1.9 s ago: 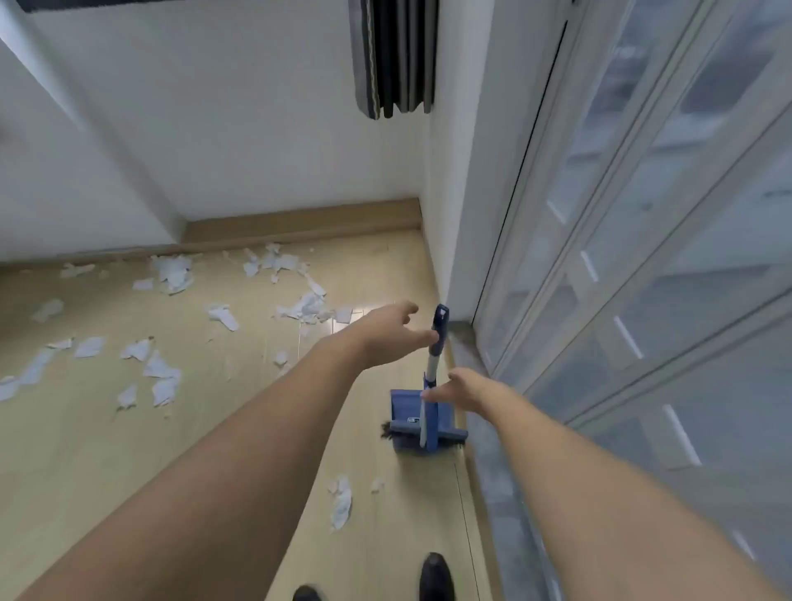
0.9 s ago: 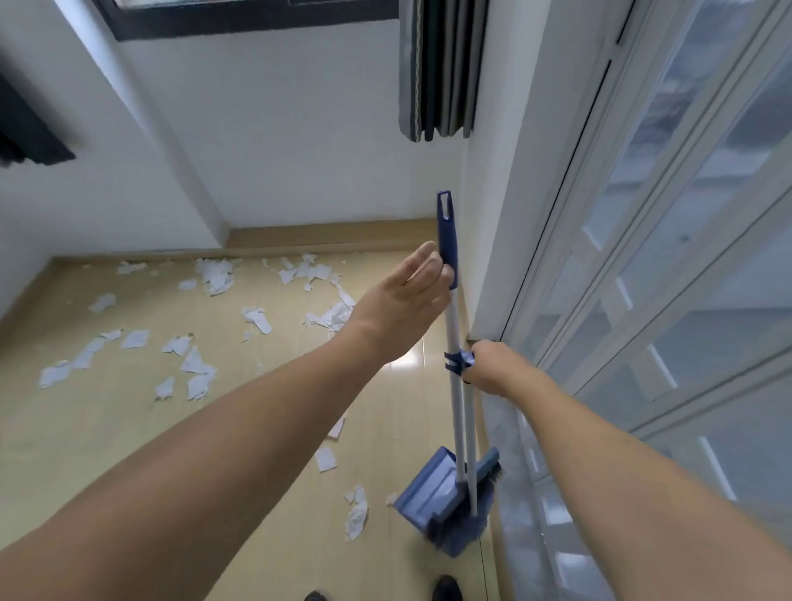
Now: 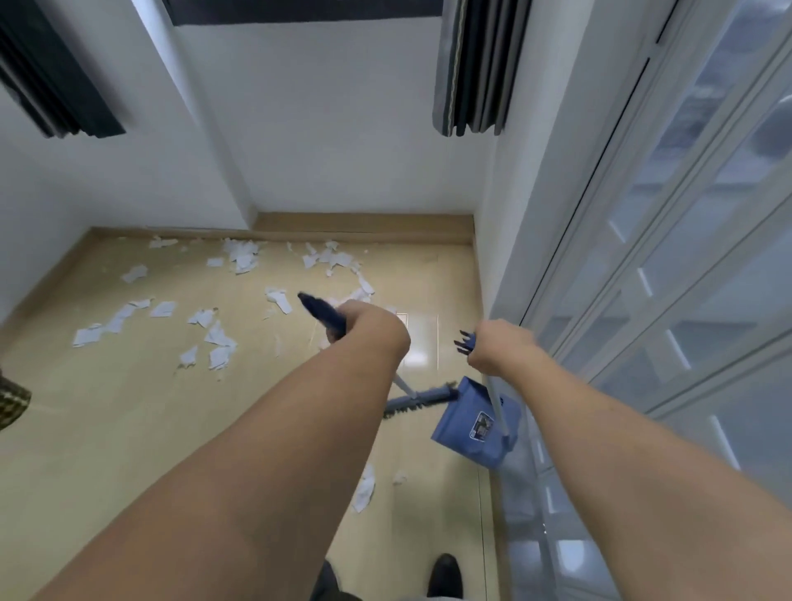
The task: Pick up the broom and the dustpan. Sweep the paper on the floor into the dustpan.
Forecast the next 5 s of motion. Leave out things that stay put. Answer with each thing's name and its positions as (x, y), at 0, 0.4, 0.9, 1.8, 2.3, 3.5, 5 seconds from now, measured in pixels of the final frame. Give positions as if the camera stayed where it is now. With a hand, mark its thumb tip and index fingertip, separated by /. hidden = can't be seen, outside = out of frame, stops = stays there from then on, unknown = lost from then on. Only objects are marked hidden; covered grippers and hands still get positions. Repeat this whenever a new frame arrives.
blue and white broom: (398, 382) (381, 407) (339, 435) (319, 451) (317, 475) (339, 496) (329, 556)
blue long-handled dustpan: (478, 424) (449, 451) (392, 501) (401, 499) (405, 481) (410, 497) outside
left hand: (353, 350)/(358, 355) (342, 454)/(339, 442) (305, 480)/(313, 479) (306, 471)/(299, 484) (286, 525)/(286, 534) (280, 540)/(288, 534) outside
right hand: (478, 350)/(481, 351) (479, 405)/(479, 404) (432, 473)/(429, 468) (442, 483)/(441, 480) (446, 486)/(444, 486) (459, 516)/(467, 507) outside

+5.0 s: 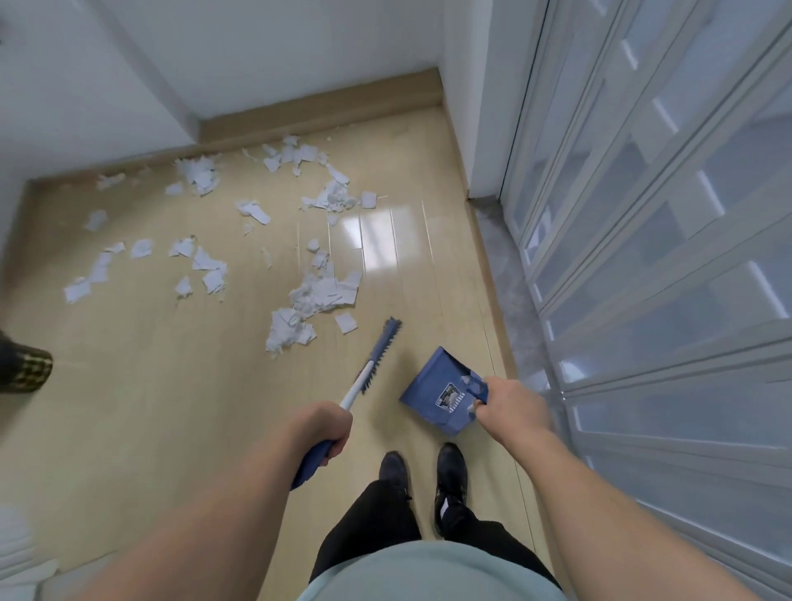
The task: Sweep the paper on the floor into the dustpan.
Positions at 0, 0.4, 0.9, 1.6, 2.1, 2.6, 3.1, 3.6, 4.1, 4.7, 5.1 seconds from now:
blue and white broom: (355, 388) (269, 357) (244, 305) (157, 302) (132, 332) (120, 304) (154, 316) (159, 284) (149, 309) (205, 300) (243, 313)
blue long-handled dustpan: (447, 393) (381, 354) (298, 290) (250, 307) (204, 317) (206, 318) (207, 312) (234, 297) (227, 308) (281, 346) (338, 353)
square white paper scrap: (345, 322) (345, 322) (336, 316) (351, 345) (322, 355) hidden hidden hidden hidden hidden hidden
small clump of torn white paper: (288, 330) (288, 330) (288, 330) (184, 278) (170, 284) (204, 299) (227, 297) (240, 289) (229, 296) (287, 336) (343, 342)
large pile of torn white paper: (325, 292) (325, 292) (325, 292) (325, 292) (325, 292) (325, 292) (325, 292) (325, 292) (199, 247) (326, 294) (326, 294)
left hand: (320, 456)/(323, 456) (242, 417)/(250, 420) (216, 340)/(218, 345) (121, 345)/(135, 351) (87, 363)/(92, 373) (81, 338)/(79, 345) (87, 335)/(109, 338) (134, 317)/(129, 320) (82, 334)/(95, 342) (164, 331)/(169, 335) (207, 342)/(204, 344)
right hand: (480, 398)/(485, 401) (413, 348)/(415, 347) (322, 296)/(330, 297) (274, 312)/(277, 312) (223, 335)/(233, 333) (221, 331)/(234, 330) (225, 316)/(239, 313) (250, 313)/(260, 313) (240, 317)/(255, 317) (327, 362)/(325, 368) (356, 364)/(368, 366)

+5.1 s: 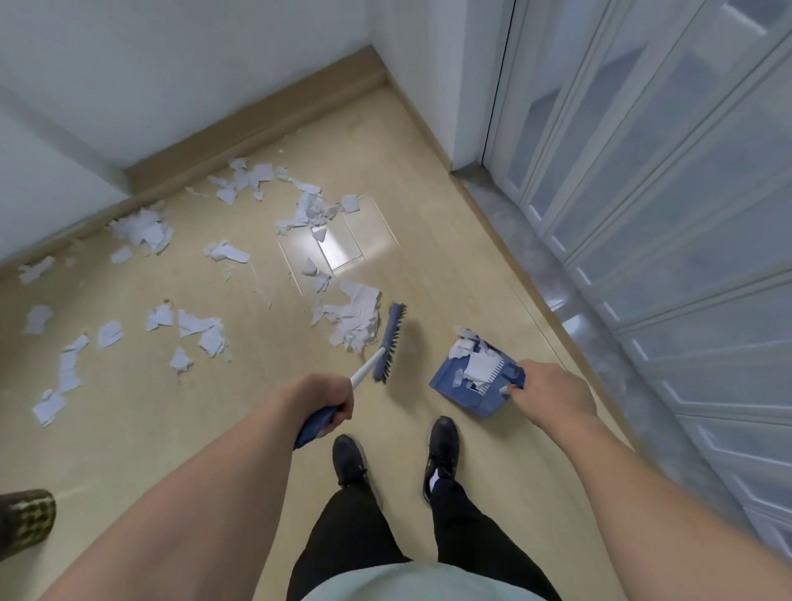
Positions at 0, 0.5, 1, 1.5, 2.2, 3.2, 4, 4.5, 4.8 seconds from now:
blue and white broom: (365, 369) (402, 367) (369, 314) (372, 343) (395, 322) (398, 314) (378, 273) (364, 323) (366, 313)
blue long-handled dustpan: (478, 375) (446, 342) (429, 324) (433, 328) (440, 329) (437, 319) (437, 315) (436, 321) (434, 323)
small clump of torn white paper: (478, 362) (455, 335) (433, 316) (437, 320) (443, 322) (441, 311) (440, 308) (439, 314) (435, 316)
left hand: (339, 418)/(338, 421) (364, 421)/(366, 423) (348, 357)/(344, 364) (341, 383)/(336, 383) (365, 356)/(360, 350) (370, 349)/(367, 348) (358, 301)/(352, 301) (319, 348)/(316, 352) (345, 364)/(347, 360)
right hand: (509, 381)/(518, 378) (475, 351)/(484, 354) (459, 327)/(469, 328) (467, 324)/(474, 327) (468, 323)/(473, 322) (465, 314)/(472, 317) (466, 312)/(471, 313) (468, 308)/(475, 306) (463, 317)/(468, 316)

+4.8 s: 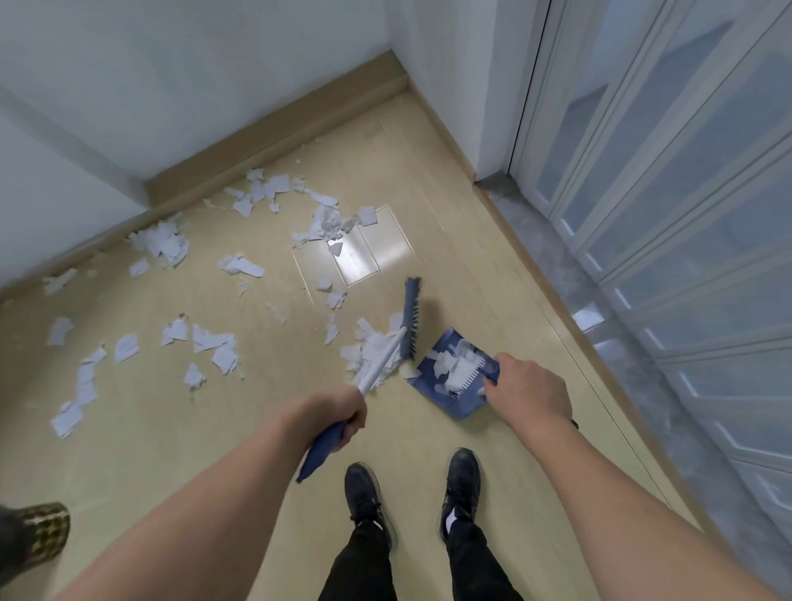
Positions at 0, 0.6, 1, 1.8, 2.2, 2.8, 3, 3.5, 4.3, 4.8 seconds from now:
blue and white broom: (377, 364) (377, 402) (343, 399) (317, 401) (335, 375) (362, 364) (350, 373) (327, 341) (389, 385) (333, 460)
blue long-handled dustpan: (455, 375) (453, 381) (423, 384) (410, 367) (409, 362) (408, 355) (408, 351) (407, 350) (410, 358) (373, 433)
small clump of torn white paper: (457, 367) (453, 375) (424, 376) (411, 359) hidden hidden hidden hidden hidden hidden
large pile of torn white paper: (375, 351) (375, 351) (375, 351) (374, 357) (397, 347) (409, 346) (419, 349) (410, 350) (434, 356) (402, 405)
left hand: (353, 425)/(354, 421) (338, 467)/(337, 465) (327, 468)/(327, 467) (328, 447)/(325, 443) (338, 420)/(335, 417) (362, 411)/(356, 403) (334, 420)/(331, 415) (301, 386)/(298, 383) (355, 451)/(357, 453) (286, 537)/(289, 546)
right hand: (490, 371)/(496, 368) (504, 380)/(510, 387) (467, 375)/(471, 379) (446, 341)/(453, 346) (450, 338)/(457, 344) (442, 319)/(447, 323) (445, 320)/(450, 324) (442, 319)/(448, 323) (449, 349)/(453, 356) (421, 400)/(427, 404)

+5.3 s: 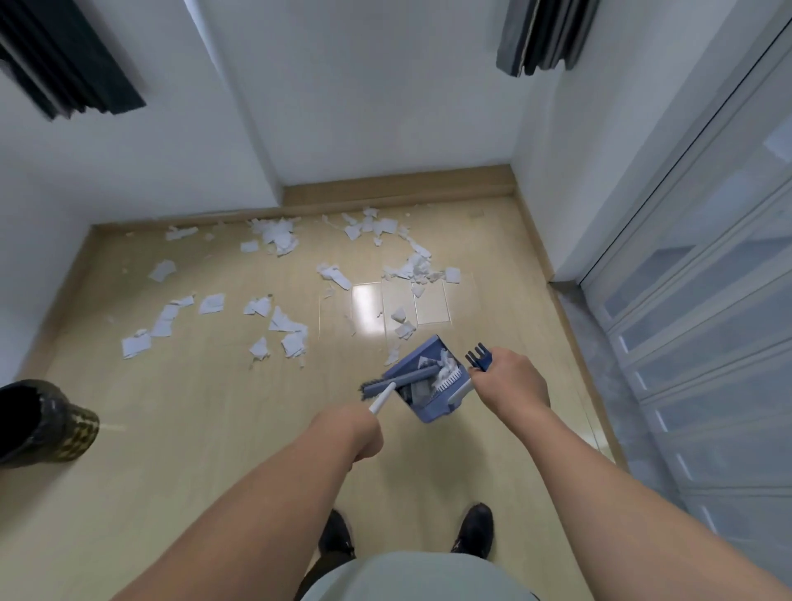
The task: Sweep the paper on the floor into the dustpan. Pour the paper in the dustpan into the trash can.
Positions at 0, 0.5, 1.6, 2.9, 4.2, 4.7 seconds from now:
blue and white broom: (381, 399) (246, 374) outside outside outside outside
blue long-handled dustpan: (429, 380) (305, 360) (51, 346) outside outside outside
large pile of torn white paper: (432, 378) (307, 357) (49, 340) outside outside outside
left hand: (349, 436)/(349, 416) (197, 419)/(211, 410) outside outside outside outside
right hand: (475, 364)/(482, 372) (351, 336)/(356, 342) (96, 309)/(105, 316) outside outside outside

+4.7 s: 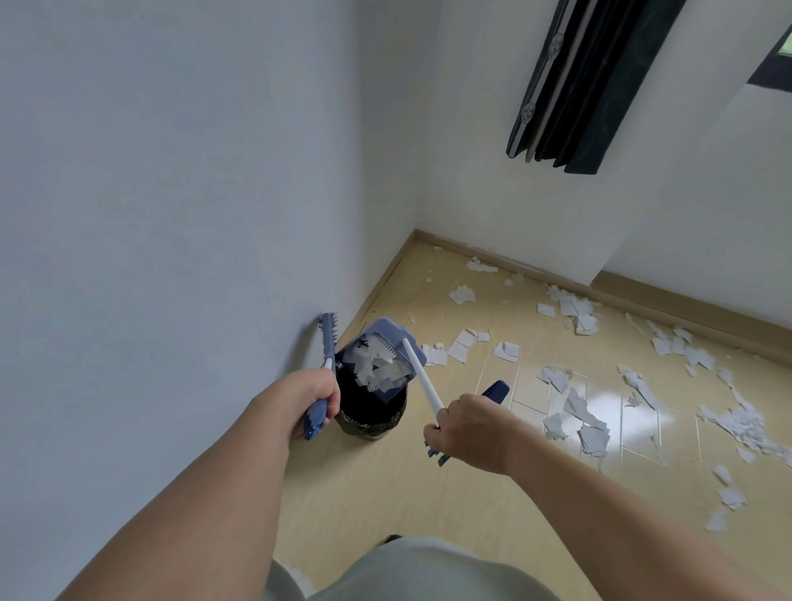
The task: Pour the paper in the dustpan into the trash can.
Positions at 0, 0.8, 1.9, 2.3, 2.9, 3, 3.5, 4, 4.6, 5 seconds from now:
blue and white broom: (328, 364) (344, 360) (411, 380) (382, 389) (379, 423) (375, 422) (379, 418) (379, 433) (368, 428) (380, 406)
blue long-handled dustpan: (384, 357) (392, 372) (419, 364) (414, 361) (410, 352) (408, 352) (404, 359) (407, 359) (394, 375) (404, 356)
large pile of torn white paper: (376, 364) (384, 381) (421, 375) (413, 369) (403, 361) (401, 366) (399, 374) (400, 376) (384, 399) (395, 384)
left hand: (321, 415)/(324, 415) (342, 423)/(344, 430) (391, 431)/(404, 435) (336, 426)/(344, 431) (341, 443)/(348, 448) (330, 440)/(334, 442) (340, 440)/(346, 442) (340, 453)/(346, 457) (324, 442)/(331, 445) (336, 416)/(337, 419)
right hand: (460, 430)/(452, 425) (490, 457)/(474, 445) (490, 416)/(478, 411) (484, 404)/(469, 402) (483, 403)/(467, 405) (482, 404)/(467, 404) (487, 410)/(474, 409) (477, 423)/(470, 425) (476, 436)/(468, 438) (488, 414)/(479, 415)

